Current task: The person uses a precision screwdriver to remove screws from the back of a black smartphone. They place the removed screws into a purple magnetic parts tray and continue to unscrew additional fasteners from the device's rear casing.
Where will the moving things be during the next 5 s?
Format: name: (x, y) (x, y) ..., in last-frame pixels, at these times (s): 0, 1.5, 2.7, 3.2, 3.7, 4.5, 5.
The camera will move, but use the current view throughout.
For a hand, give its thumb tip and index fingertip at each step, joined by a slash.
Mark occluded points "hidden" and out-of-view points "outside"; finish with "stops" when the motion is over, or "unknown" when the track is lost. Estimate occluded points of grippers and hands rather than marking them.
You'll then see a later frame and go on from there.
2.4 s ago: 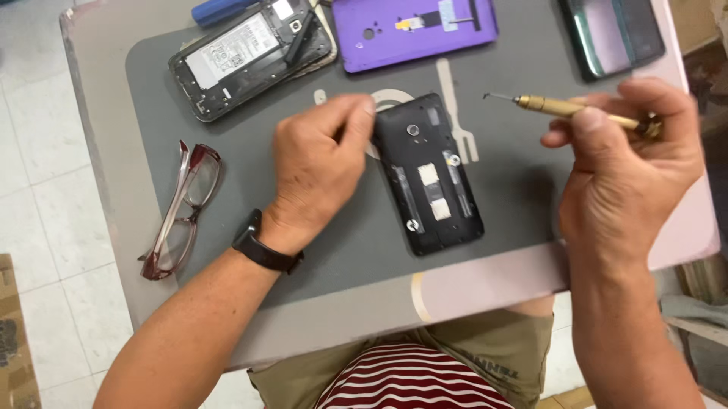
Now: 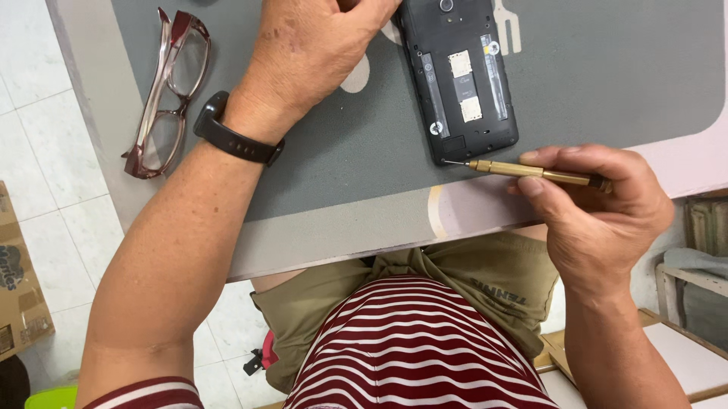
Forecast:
gold precision screwdriver: (529, 172) (533, 173) hidden (489, 161) (505, 146) (507, 147) (495, 147)
left hand: outside/(334, 13) (411, 152)/(408, 151) (410, 162)/(418, 138) (410, 162)/(415, 139) (404, 151)/(420, 117) (401, 138)/(430, 123) (392, 136)/(431, 123)
right hand: (520, 174)/(569, 158) (528, 175)/(572, 156) (471, 165)/(446, 161) (500, 165)/(475, 139) (501, 141)/(490, 113) (479, 132)/(470, 113) (465, 138)/(468, 115)

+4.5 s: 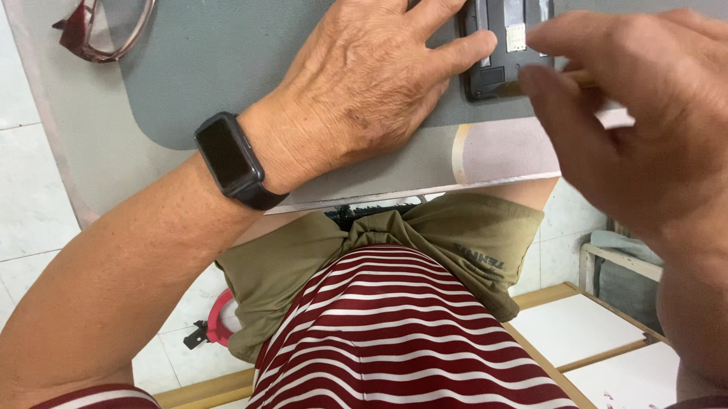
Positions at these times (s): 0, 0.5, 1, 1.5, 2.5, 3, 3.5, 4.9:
gold precision screwdriver: (569, 78) (557, 77) (560, 76) (556, 76) hidden hidden hidden outside
left hand: (441, 62)/(486, 41) (428, 59)/(482, 44) (416, 66)/(479, 65) (412, 68)/(479, 69) unknown
right hand: (536, 60)/(536, 31) (518, 66)/(537, 33) (535, 78)/(542, 22) (543, 84)/(544, 25) unknown

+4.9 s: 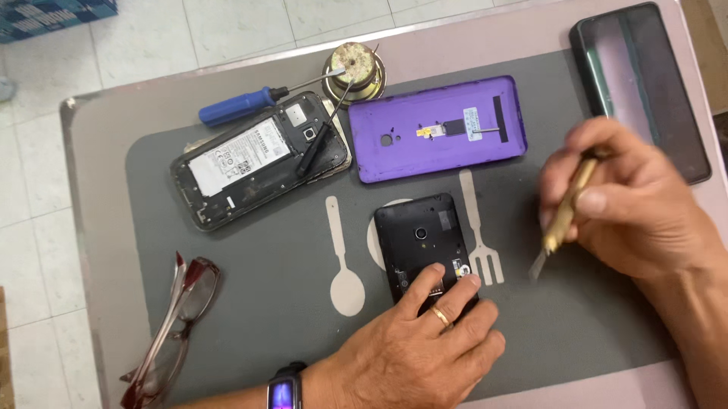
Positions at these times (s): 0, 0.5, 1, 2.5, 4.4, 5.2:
gold precision screwdriver: (566, 210) (534, 139) (517, 136) (537, 126) hidden (487, 248)
left hand: (486, 343)/(483, 337) (487, 352)/(483, 339) (483, 361)/(488, 337) (425, 138)/(418, 147) (373, 230)/(375, 221) (366, 214)/(378, 200)
right hand: (578, 205)/(575, 147) (526, 136)/(573, 114) (513, 133)/(548, 112) (537, 120)/(563, 96) (591, 144)/(563, 159) (486, 241)/(522, 228)

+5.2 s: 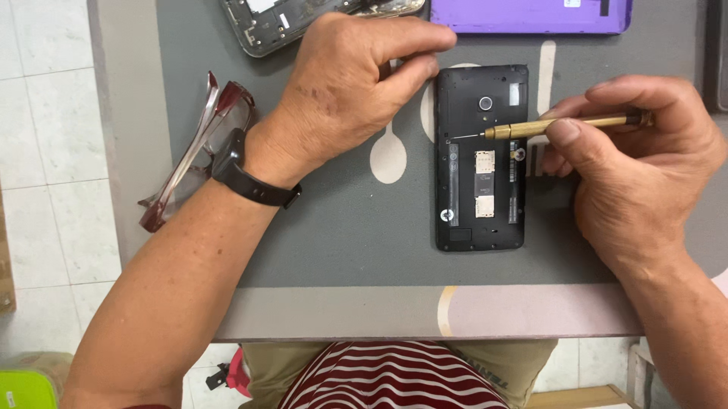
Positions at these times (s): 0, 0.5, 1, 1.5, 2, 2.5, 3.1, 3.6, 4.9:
gold precision screwdriver: (552, 126) (547, 132) (547, 129) (547, 134) (547, 132) (550, 133) (557, 142) (559, 157) (502, 168)
left hand: (432, 59)/(452, 41) (429, 76)/(451, 62) (428, 76)/(447, 68) (428, 77)/(447, 65) (433, 78)/(450, 61) (431, 81)/(448, 69) (434, 85)/(448, 72) (429, 79)/(447, 77) (428, 86)/(447, 76)
right hand: (554, 116)/(602, 103) (548, 121)/(594, 108) (551, 128)/(605, 100) (549, 136)/(604, 108) (545, 131)/(600, 105) (534, 132)/(590, 103) (540, 138)/(592, 125) (560, 160)/(619, 140) (528, 173)/(548, 187)

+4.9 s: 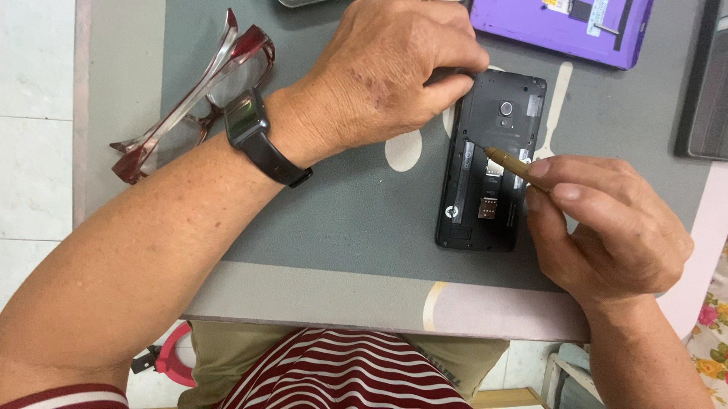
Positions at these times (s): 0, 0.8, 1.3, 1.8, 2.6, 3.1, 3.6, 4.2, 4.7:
gold precision screwdriver: (521, 169) (560, 158) (581, 133) (582, 130) (552, 139) (553, 139) stops
left hand: (462, 76)/(481, 71) (468, 76)/(479, 73) (464, 72)/(479, 70) (462, 73)/(478, 72) (466, 77)/(477, 76) (459, 91)/(477, 79) (451, 103)/(473, 101) (448, 110)/(458, 121) (446, 114)/(455, 126)
right hand: (542, 179)/(569, 193) (559, 158)/(619, 146) (601, 125)/(639, 91) (603, 120)/(624, 96) (561, 133)/(595, 110) (564, 131)/(595, 110) (567, 126)/(602, 109) (570, 132)/(612, 106) (570, 131)/(605, 112)

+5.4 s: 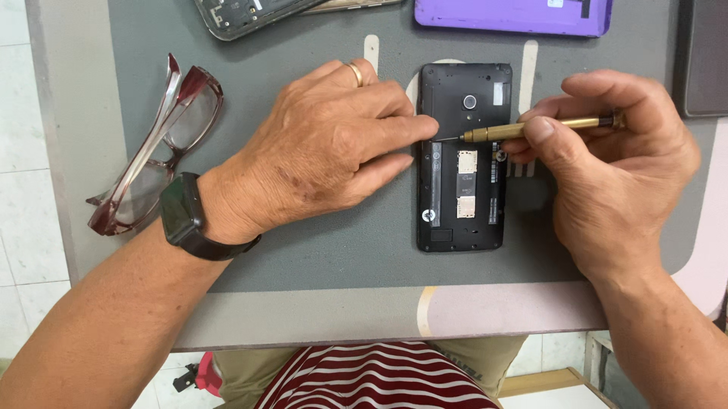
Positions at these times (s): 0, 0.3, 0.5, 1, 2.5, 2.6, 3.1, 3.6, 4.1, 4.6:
gold precision screwdriver: (528, 128) (526, 128) (524, 128) (524, 127) (549, 125) (561, 124) (523, 143) (516, 144) (512, 142) (456, 142)
left hand: (405, 146)/(427, 125) (406, 149)/(425, 122) (406, 151)/(430, 128) (412, 148)/(421, 133) (395, 136)/(429, 133) (396, 140)/(430, 135) (379, 141)/(416, 148) (389, 148)/(422, 151) (386, 147)/(422, 150) (360, 108)/(410, 116)
right hand: (536, 113)/(572, 94) (532, 112)/(569, 87) (531, 111)/(566, 86) (533, 108)/(568, 82) (536, 109)/(604, 64) (546, 110)/(622, 65) (520, 114)/(544, 91) (511, 115)/(534, 92) (505, 115)/(524, 90) (492, 129)/(452, 80)

